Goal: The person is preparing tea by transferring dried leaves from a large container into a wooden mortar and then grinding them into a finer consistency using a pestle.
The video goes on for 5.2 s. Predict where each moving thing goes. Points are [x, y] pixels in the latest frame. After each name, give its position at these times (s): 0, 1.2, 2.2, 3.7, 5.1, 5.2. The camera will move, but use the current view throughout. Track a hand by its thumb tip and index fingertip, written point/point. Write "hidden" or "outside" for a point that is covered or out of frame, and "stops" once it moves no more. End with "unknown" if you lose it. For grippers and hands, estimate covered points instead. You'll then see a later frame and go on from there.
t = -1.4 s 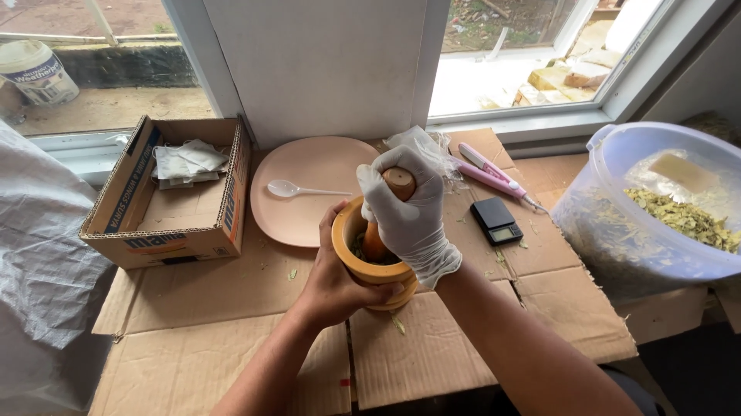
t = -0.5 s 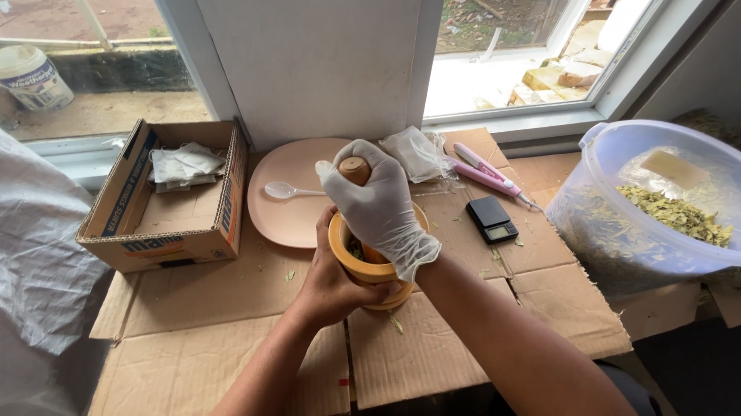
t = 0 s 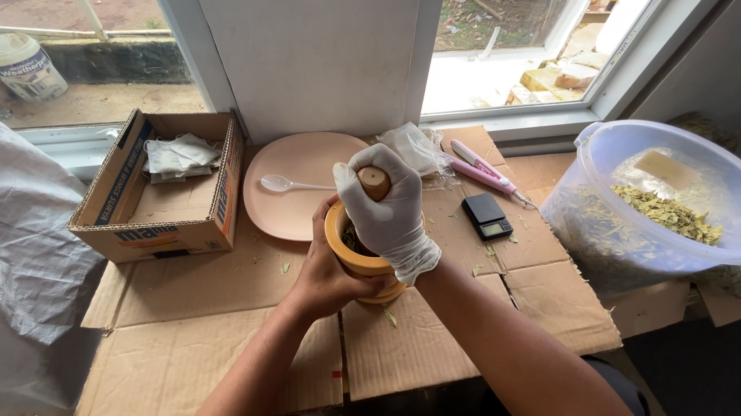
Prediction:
wooden pestle: [373, 213] [374, 194] [379, 198] [358, 202] [369, 201] [383, 208]
right hand: [342, 163]/[350, 181] [352, 140]/[354, 140] [359, 142]/[363, 150] [322, 157]/[327, 166] [341, 145]/[344, 154] [353, 160]/[354, 171]

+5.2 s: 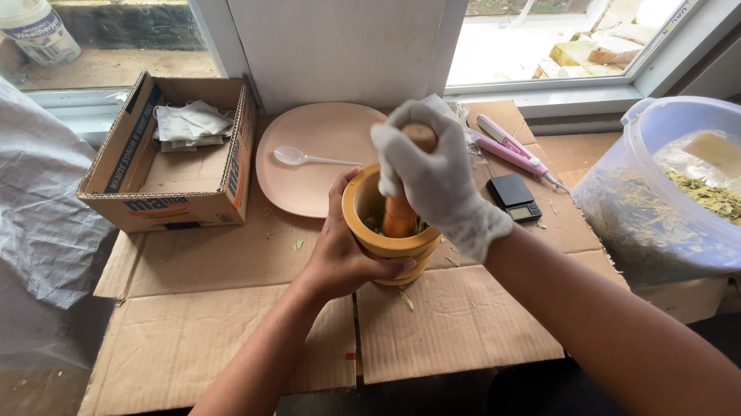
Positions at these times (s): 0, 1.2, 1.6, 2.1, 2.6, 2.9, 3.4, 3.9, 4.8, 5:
wooden pestle: [408, 186] [420, 180] [378, 186] [417, 182] [393, 185] [403, 175] [429, 176] [396, 187] [423, 155] [417, 170]
left hand: [418, 269]/[364, 171] [418, 268]/[360, 166] [422, 261]/[359, 164] [413, 262]/[359, 167] [412, 261]/[357, 169] [413, 261]/[358, 168] [409, 260]/[356, 171] [413, 261]/[358, 169] [406, 259]/[358, 177] [407, 261]/[359, 177]
right hand: [378, 131]/[378, 144] [386, 121]/[393, 139] [343, 138]/[350, 154] [391, 133]/[396, 145] [360, 135]/[364, 152] [378, 119]/[378, 132] [422, 115]/[423, 131] [370, 134]/[371, 148] [416, 79]/[439, 109] [378, 115]/[394, 142]

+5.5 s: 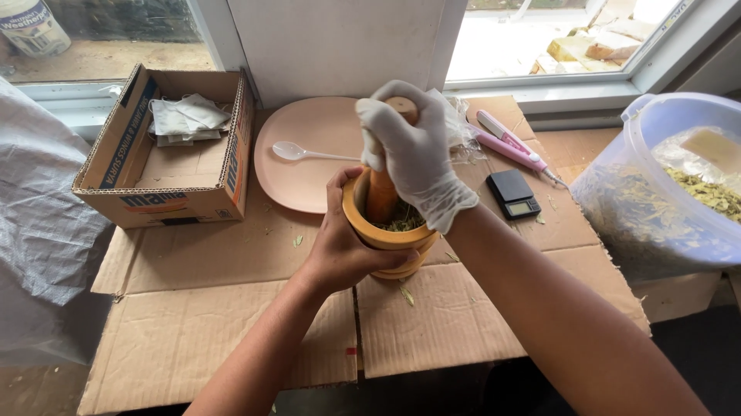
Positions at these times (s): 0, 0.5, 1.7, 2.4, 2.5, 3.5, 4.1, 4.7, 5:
wooden pestle: [388, 166] [413, 176] [411, 165] [395, 175] [401, 171] [396, 173] [399, 170] [413, 162] [392, 178]
right hand: [363, 106]/[363, 117] [387, 123]/[387, 131] [388, 111]/[390, 134] [374, 107]/[375, 130] [379, 105]/[379, 127] [367, 106]/[368, 124] [391, 103]/[389, 119] [374, 86]/[395, 111] [350, 119]/[355, 135]

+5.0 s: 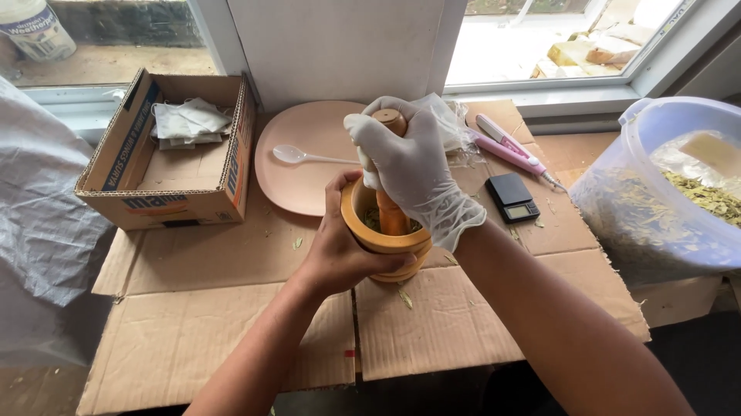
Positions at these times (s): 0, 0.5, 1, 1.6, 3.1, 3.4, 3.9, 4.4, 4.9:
wooden pestle: [391, 178] [373, 189] [399, 162] [408, 184] [426, 160] [402, 166] [408, 173] [405, 181] [382, 176]
right hand: [350, 120]/[355, 136] [326, 150]/[328, 156] [361, 93]/[363, 112] [400, 127]/[399, 135] [425, 89]/[427, 125] [395, 95]/[400, 128] [378, 116]/[388, 141] [380, 124]/[379, 135] [347, 119]/[345, 125]

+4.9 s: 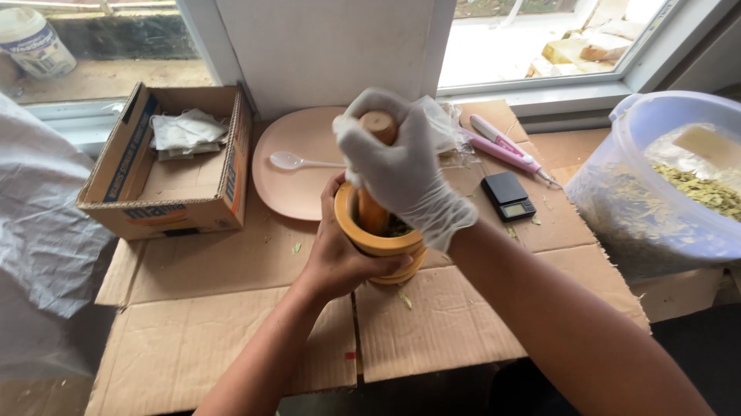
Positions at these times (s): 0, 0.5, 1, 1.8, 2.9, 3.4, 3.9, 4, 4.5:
wooden pestle: [375, 179] [382, 173] [399, 186] [397, 174] [380, 172] [403, 178] [398, 191] [382, 185] [392, 181]
right hand: [339, 125]/[337, 131] [351, 113]/[359, 135] [368, 137]/[367, 151] [357, 120]/[374, 146] [352, 108]/[349, 119] [388, 106]/[385, 122] [383, 134]/[378, 153] [362, 130]/[361, 147] [356, 128]/[357, 147]

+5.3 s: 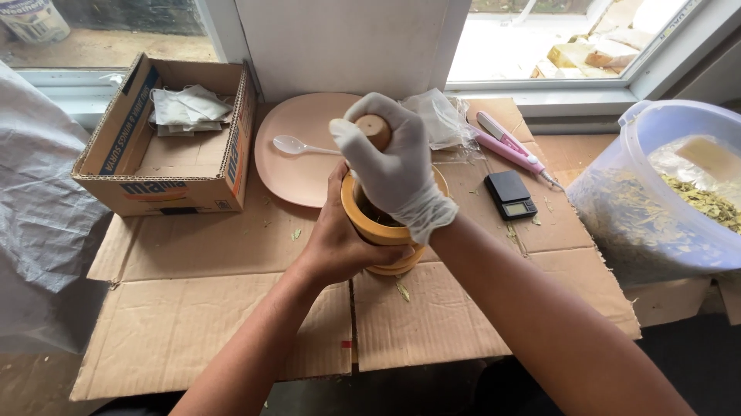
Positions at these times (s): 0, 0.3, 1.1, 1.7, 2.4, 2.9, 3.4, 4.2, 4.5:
wooden pestle: [376, 173] [381, 173] [422, 142] [401, 163] [393, 169] [370, 165] [389, 168] [391, 164] [394, 162]
right hand: [340, 118]/[340, 130] [347, 122]/[343, 134] [414, 81]/[422, 101] [397, 104]/[402, 121] [376, 114]/[383, 133] [339, 107]/[345, 133] [352, 120]/[363, 143] [362, 105]/[376, 125] [382, 101]/[391, 129]

